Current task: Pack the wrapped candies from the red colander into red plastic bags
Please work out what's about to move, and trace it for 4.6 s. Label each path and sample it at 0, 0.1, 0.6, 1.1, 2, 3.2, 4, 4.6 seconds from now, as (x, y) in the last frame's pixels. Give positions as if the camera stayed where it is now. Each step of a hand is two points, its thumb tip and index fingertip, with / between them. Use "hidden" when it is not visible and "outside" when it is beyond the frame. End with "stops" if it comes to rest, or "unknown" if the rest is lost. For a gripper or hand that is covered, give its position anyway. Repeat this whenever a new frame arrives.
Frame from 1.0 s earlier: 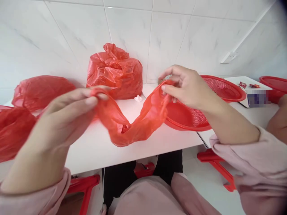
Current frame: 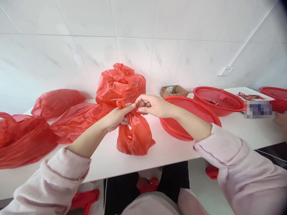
small red plastic bag of candies: (135, 133) (133, 130) (139, 133) (136, 138) (138, 141) (140, 146) (140, 145) (141, 148)
left hand: (137, 105)/(137, 113) (137, 106)/(137, 114) (127, 123)/(133, 124) (120, 127)/(125, 124) (130, 124)/(135, 122) (130, 142)/(135, 133) (129, 142)/(132, 132) (133, 141)/(135, 134)
right hand: (138, 109)/(137, 106) (140, 108)/(140, 105) (134, 115)/(127, 115) (155, 118)/(156, 125) (136, 113)/(135, 119) (148, 130)/(143, 127) (150, 134)/(145, 131) (144, 137)/(141, 137)

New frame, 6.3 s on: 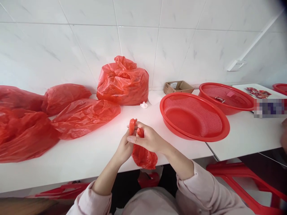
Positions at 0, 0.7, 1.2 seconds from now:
small red plastic bag of candies: (143, 152) (143, 153) (145, 145)
left hand: (137, 132)/(138, 123) (141, 134)/(140, 144) (142, 134)/(144, 132)
right hand: (130, 135)/(132, 133) (145, 118)/(138, 120) (151, 131)/(147, 124)

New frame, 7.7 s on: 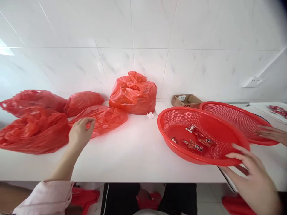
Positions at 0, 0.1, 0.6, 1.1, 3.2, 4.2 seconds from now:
empty red plastic bag: (101, 119) (100, 119) (120, 145) (138, 165) (122, 156) (122, 164)
red colander with wrapped candies: (202, 135) (194, 132) (188, 129) stops
left hand: (97, 123)/(96, 121) (103, 129)/(100, 125) (110, 178)/(111, 175) (131, 172)/(126, 155) unknown
right hand: (216, 158)/(222, 154) (207, 156)/(213, 152) (191, 163)/(190, 159) (156, 171)/(152, 159) (156, 164)/(145, 167) (160, 163)/(158, 150)

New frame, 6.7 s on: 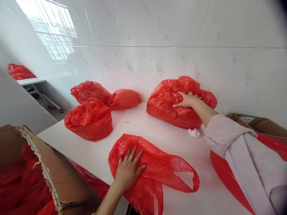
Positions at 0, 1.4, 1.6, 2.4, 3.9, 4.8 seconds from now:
empty red plastic bag: (148, 170) (157, 179) (177, 183) (186, 193) (160, 174) (162, 170)
left hand: (143, 165)/(142, 150) (145, 165)/(146, 150) (158, 190)/(160, 165) (159, 199)/(157, 180) (152, 189)/(155, 182) (149, 177)/(150, 159)
right hand: (172, 107)/(180, 92) (179, 159)/(182, 169) (212, 195)/(199, 190) outside/(208, 182) (176, 185)/(170, 169) (154, 205)/(151, 177)

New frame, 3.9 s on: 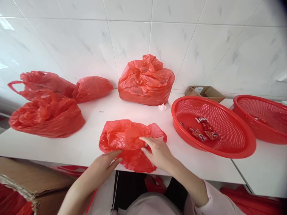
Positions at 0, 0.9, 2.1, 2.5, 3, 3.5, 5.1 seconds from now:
empty red plastic bag: (131, 143) (134, 141) (138, 146) (159, 140) (159, 151) (150, 149) (202, 73)
left hand: (123, 155)/(127, 151) (127, 150)/(127, 137) (114, 144)/(108, 137) (150, 151)/(155, 139) (147, 148)/(153, 144) (141, 157)/(144, 146) (196, 75)/(195, 71)
right hand: (143, 147)/(139, 138) (123, 164)/(121, 148) (125, 152)/(130, 137) (146, 161)/(145, 148) (199, 115)/(190, 111) unknown

